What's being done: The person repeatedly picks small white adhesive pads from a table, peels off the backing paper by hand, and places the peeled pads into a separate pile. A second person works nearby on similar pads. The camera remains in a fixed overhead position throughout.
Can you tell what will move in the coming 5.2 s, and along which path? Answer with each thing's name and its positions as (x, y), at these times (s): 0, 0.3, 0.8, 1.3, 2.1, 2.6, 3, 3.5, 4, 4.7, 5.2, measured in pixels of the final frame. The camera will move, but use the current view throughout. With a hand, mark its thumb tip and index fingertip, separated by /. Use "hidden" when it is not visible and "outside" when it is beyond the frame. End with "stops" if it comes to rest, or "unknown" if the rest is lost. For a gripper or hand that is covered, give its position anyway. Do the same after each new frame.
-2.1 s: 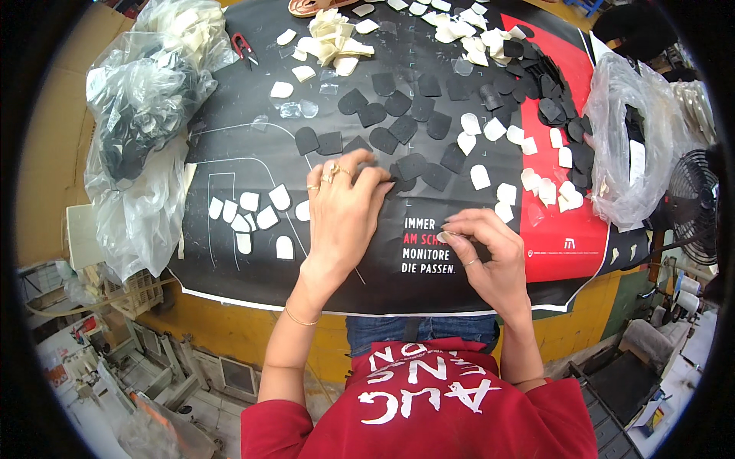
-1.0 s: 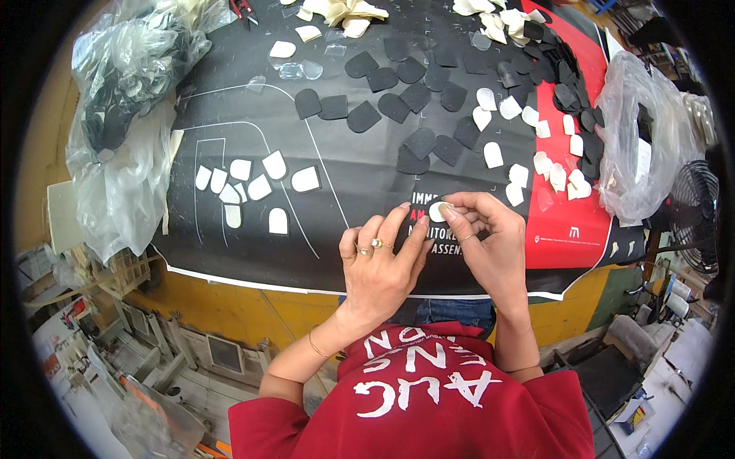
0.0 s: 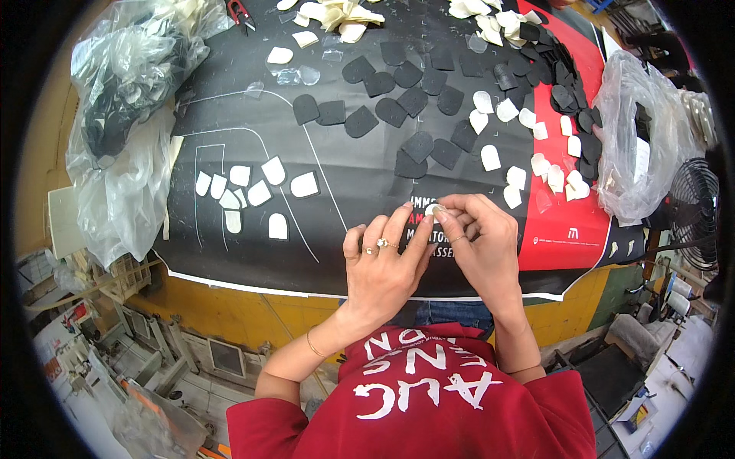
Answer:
white adhesive pad: (433, 211) (436, 212) (387, 208) (357, 208) (302, 207) stops
white adhesive pad: (490, 157) (490, 157) (490, 157) (487, 154) (486, 199) (480, 214) (455, 243) (459, 232) (472, 223) (461, 221) (454, 222)
black rounded piece: (428, 204) (430, 206) (382, 211) hidden hidden hidden hidden hidden hidden hidden hidden
black rounded piece: (409, 166) (409, 166) (409, 166) (409, 166) (432, 204) (444, 225) (445, 230) (438, 224) (442, 224) (448, 225) (451, 216)
black rounded piece: (418, 146) (418, 146) (418, 146) (418, 146) (411, 145) (419, 182) stops
left hand: (421, 246)/(426, 219) (421, 246)/(427, 219) (376, 244)/(367, 216) (383, 198)/(378, 173) (406, 157)/(400, 149) (435, 236)/(441, 223) (438, 255)/(439, 244) (429, 245)/(438, 225) (433, 235)/(424, 227) (427, 247)/(436, 230) (432, 253)/(442, 231)
right hand: (440, 213)/(445, 198) (448, 204)/(467, 172) (478, 197)/(486, 184) (490, 169)/(497, 155) (483, 203)/(478, 201) (475, 221)/(475, 211) (456, 248)/(456, 236) (465, 233)/(463, 222) (480, 222)/(479, 213) (469, 219)/(466, 211) (462, 215)/(463, 210)

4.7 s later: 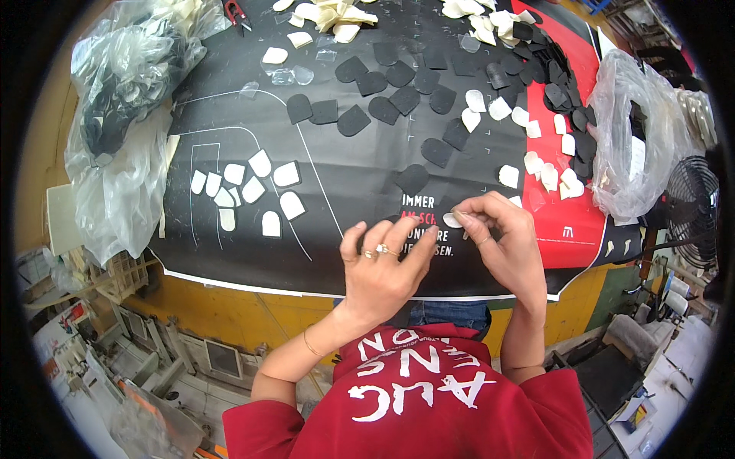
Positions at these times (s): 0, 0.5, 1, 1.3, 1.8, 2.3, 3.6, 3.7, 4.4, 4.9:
white adhesive pad: (454, 219) (446, 220) (446, 217) (446, 220) (443, 219) (445, 214) (421, 216) (406, 214) (279, 201) (279, 201)
black rounded piece: (441, 224) (444, 215) (442, 215) (441, 215) (440, 214) (442, 211) (411, 215) (396, 213) hidden hidden
right hand: (462, 217)/(459, 209) (455, 213)/(456, 209) (452, 211)/(451, 205) (452, 212)/(451, 206) (452, 212)/(451, 208) (450, 213)/(455, 180) (452, 204)/(461, 195) (451, 212)/(459, 205) (496, 211)/(509, 204) (510, 222)/(504, 218)

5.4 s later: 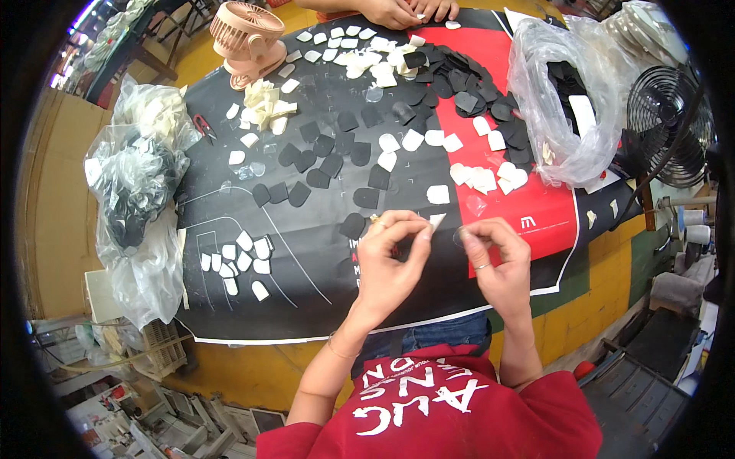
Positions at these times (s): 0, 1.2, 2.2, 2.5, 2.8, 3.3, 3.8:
white adhesive pad: (435, 223) (432, 236) (423, 229) (423, 230) (420, 230) (400, 224) (412, 258)
clear backing film: hidden hidden hidden hidden (428, 241) (465, 238) hidden
left hand: (426, 235)/(425, 229) (422, 255)/(426, 238) (418, 253)/(421, 239) (414, 251)/(416, 241) (410, 249)/(411, 239) (391, 244)/(391, 238) (402, 277)/(400, 262)
right hand: (466, 237)/(466, 231) (433, 253)/(438, 248) (431, 249)/(438, 243) (429, 251)/(435, 244) (429, 251)/(434, 245) (476, 218)/(487, 230) (418, 256)/(419, 256)

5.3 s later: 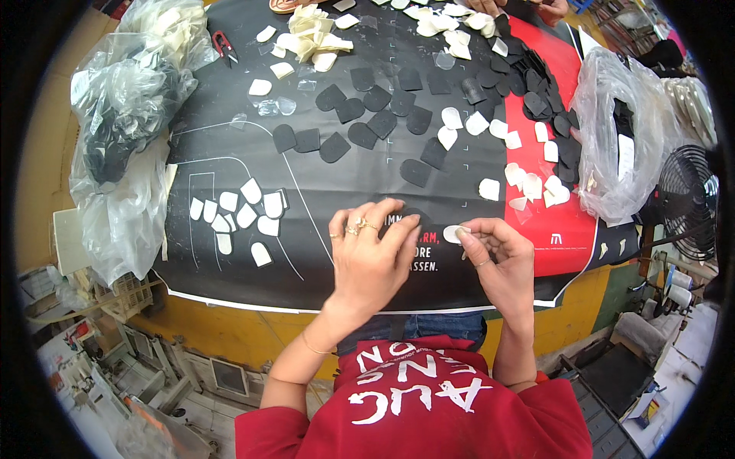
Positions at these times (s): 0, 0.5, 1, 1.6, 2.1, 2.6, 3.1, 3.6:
white adhesive pad: (455, 234) (432, 224) (425, 223) (425, 224) (424, 222) (424, 222) (427, 219) (366, 214)
black rounded piece: (410, 217) (419, 221) (411, 222) (411, 222) (411, 221) (411, 220) (418, 217) (362, 219)
left hand: (413, 233)/(410, 221) (406, 245)/(406, 228) (404, 250)/(408, 231) (404, 250)/(408, 231) (404, 251)/(408, 231) (404, 250)/(409, 226) (407, 250)/(412, 225) (363, 248)/(354, 224)
right hand: (461, 238)/(463, 228) (440, 223)/(440, 216) (432, 220)/(435, 215) (431, 222)/(433, 218) (430, 219)/(433, 215) (430, 221)/(433, 216) (428, 216)/(451, 186) (444, 207)/(459, 186)

